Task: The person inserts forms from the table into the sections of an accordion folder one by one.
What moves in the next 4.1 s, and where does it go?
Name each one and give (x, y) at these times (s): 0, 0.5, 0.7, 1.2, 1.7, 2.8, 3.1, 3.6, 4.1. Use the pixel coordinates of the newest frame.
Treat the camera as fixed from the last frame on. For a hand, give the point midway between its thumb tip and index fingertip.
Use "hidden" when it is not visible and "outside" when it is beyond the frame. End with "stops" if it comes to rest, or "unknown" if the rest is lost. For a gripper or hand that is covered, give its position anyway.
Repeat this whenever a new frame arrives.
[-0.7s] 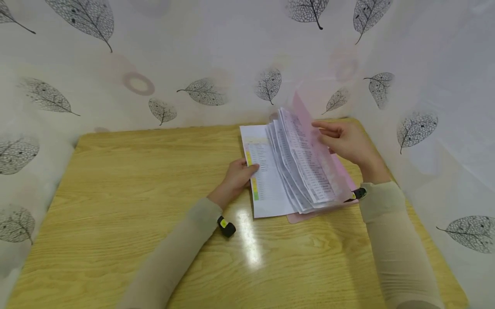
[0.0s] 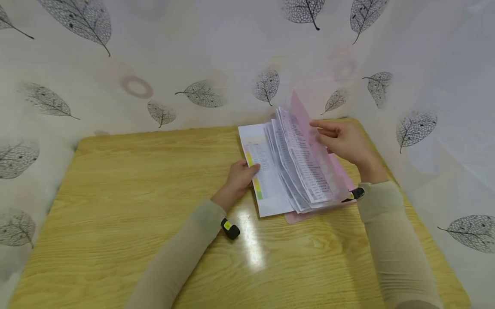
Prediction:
pink accordion folder: (312, 164) (310, 164) (309, 164) (310, 164) (308, 164) (305, 163) (305, 163) (301, 168) (306, 167)
left hand: (259, 163) (270, 164) (273, 164) (264, 166) (269, 166) (273, 165) (273, 165) (264, 166) (242, 168)
right hand: (313, 130) (312, 130) (311, 130) (312, 129) (309, 129) (308, 130) (307, 129) (295, 139) (271, 161)

